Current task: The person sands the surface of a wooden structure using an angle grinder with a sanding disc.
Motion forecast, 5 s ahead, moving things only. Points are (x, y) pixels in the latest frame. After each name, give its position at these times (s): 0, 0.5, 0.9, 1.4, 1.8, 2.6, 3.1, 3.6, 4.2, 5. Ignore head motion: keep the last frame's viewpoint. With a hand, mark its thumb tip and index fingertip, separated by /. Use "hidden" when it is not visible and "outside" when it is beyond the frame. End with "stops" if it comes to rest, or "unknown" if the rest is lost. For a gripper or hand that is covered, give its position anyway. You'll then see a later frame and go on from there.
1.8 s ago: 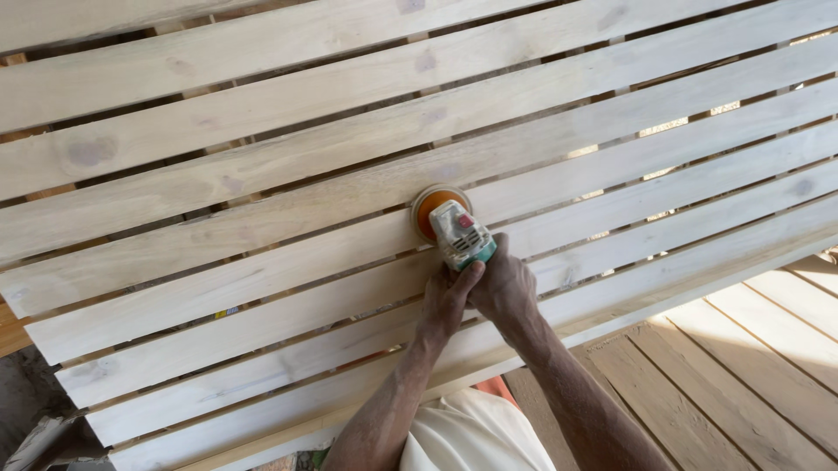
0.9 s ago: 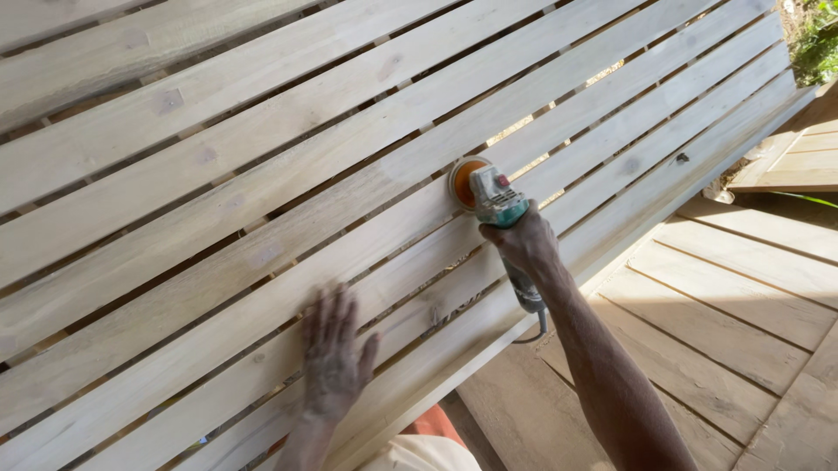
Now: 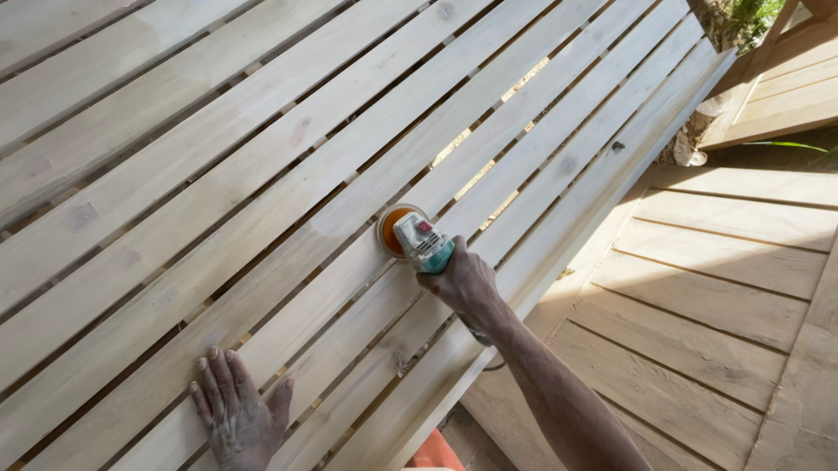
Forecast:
teal angle grinder with orange sanding disc: (431, 253) (584, 154) (523, 211) (538, 134) (356, 240) outside outside outside outside outside
left hand: (289, 380)/(224, 351) (305, 359)/(248, 325) (299, 365)/(245, 331) (309, 342)/(265, 304) (297, 344)/(268, 313) outside outside outside outside outside
right hand: (419, 276)/(443, 251) (563, 165)/(574, 149) (508, 230)/(528, 212) (515, 157)/(524, 140) (344, 270)/(373, 236) outside outside outside outside outside

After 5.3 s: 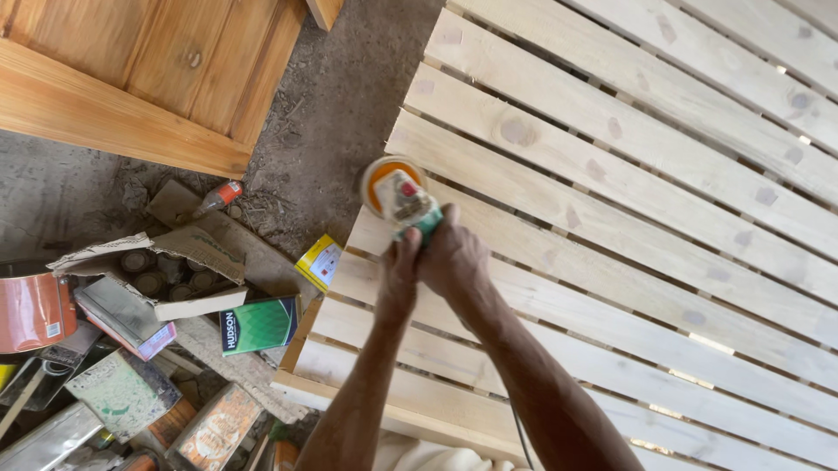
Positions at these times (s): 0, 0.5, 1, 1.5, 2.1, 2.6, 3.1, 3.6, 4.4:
teal angle grinder with orange sanding disc: (418, 218) (471, 243) (492, 250) (610, 294) (767, 383) outside (784, 392) (485, 231) (515, 255)
left hand: (411, 237)/(429, 233) (469, 258)/(474, 252) (486, 268)/(494, 258) (619, 309)/(611, 299) (796, 406)/(757, 384) outside/(817, 437) (796, 404)/(748, 402) (472, 242)/(481, 243) (510, 266)/(517, 265)
right hand: (410, 235)/(438, 224) (447, 269)/(490, 254) (475, 272)/(512, 266) (591, 309)/(622, 310) (736, 393)/(768, 397) outside (770, 391)/(802, 402) (477, 252)/(510, 248) (496, 271)/(528, 267)

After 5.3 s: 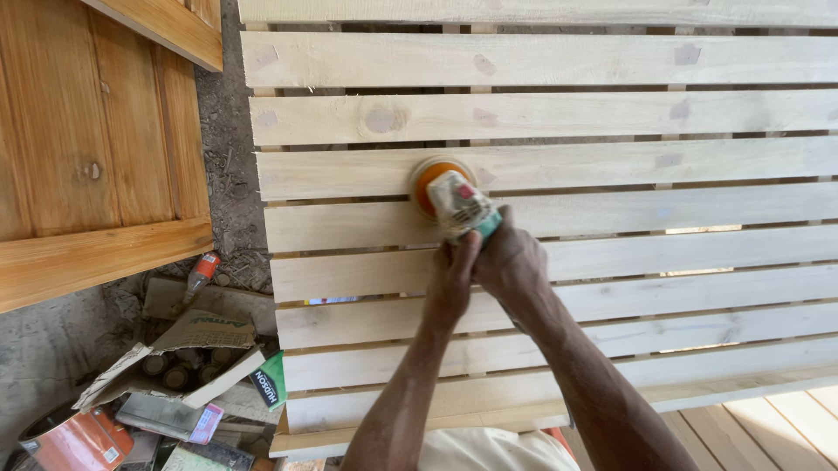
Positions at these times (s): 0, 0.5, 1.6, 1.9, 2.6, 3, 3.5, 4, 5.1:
teal angle grinder with orange sanding disc: (474, 221) (351, 216) (352, 251) (468, 240) (675, 243) outside outside outside (626, 177)
left hand: (469, 234)/(477, 225) (344, 229)/(374, 221) (348, 272)/(364, 246) (465, 254)/(478, 245) (688, 250)/(667, 243) outside/(797, 278) (667, 234)/(627, 177) (664, 216)/(620, 167) (633, 209)/(614, 208)
right hand: (462, 242)/(495, 229) (360, 235)/(386, 215) (359, 285)/(386, 252) (458, 262)/(487, 242) (657, 262)/(687, 250) (818, 265)/outside outside outside (608, 202)/(646, 182)

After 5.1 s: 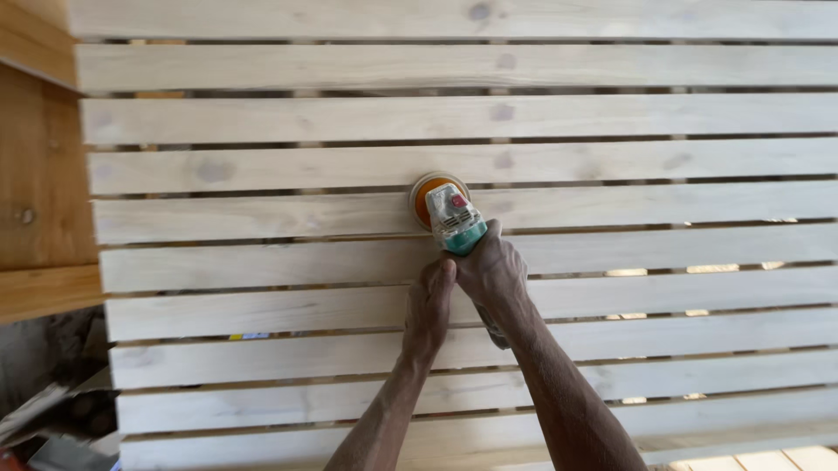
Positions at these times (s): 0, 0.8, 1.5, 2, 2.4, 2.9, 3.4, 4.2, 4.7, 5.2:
teal angle grinder with orange sanding disc: (462, 232) (145, 263) (180, 266) (192, 259) (216, 251) (376, 240) (323, 242) (173, 232) (194, 287) (224, 255)
left hand: (447, 262)/(455, 261) (131, 281)/(197, 286) (158, 278)/(214, 281) (171, 276)/(223, 279) (192, 271)/(243, 273) (359, 254)/(387, 265) (296, 256)/(328, 259) (153, 256)/(212, 250) (174, 310)/(229, 291) (204, 281)/(252, 273)
right hand: (443, 255)/(485, 236) (157, 288)/(192, 258) (184, 285)/(213, 257) (193, 279)/(229, 255) (221, 274)/(253, 251) (361, 262)/(404, 248) (313, 266)/(348, 247) (173, 255)/(205, 233) (202, 306)/(232, 283) (222, 282)/(255, 259)

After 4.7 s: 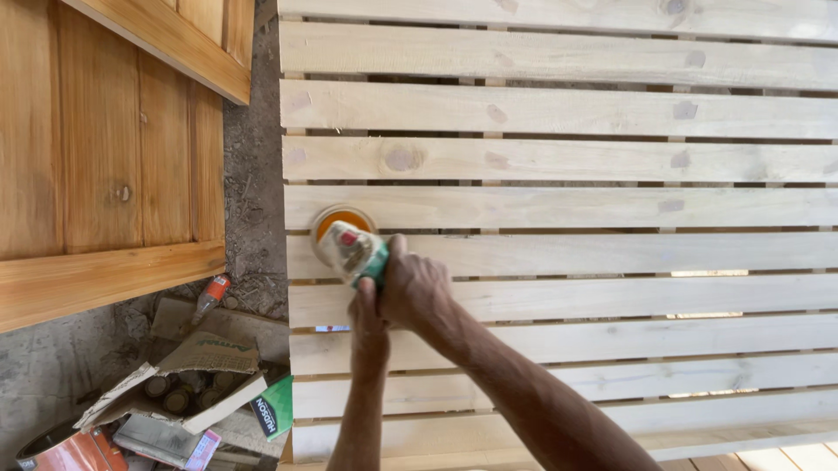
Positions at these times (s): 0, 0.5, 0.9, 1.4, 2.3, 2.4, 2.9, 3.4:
teal angle grinder with orange sanding disc: (364, 260) (389, 231) (446, 222) (583, 222) outside outside outside outside
left hand: (359, 282)/(386, 266) (380, 255)/(403, 250) (439, 242)/(457, 238) (588, 231)/(584, 234) outside outside outside (717, 245)/(677, 200)
right hand: (373, 279)/(395, 258) (390, 257)/(419, 236) (446, 242)/(473, 230) (577, 238)/(605, 235) outside outside outside outside

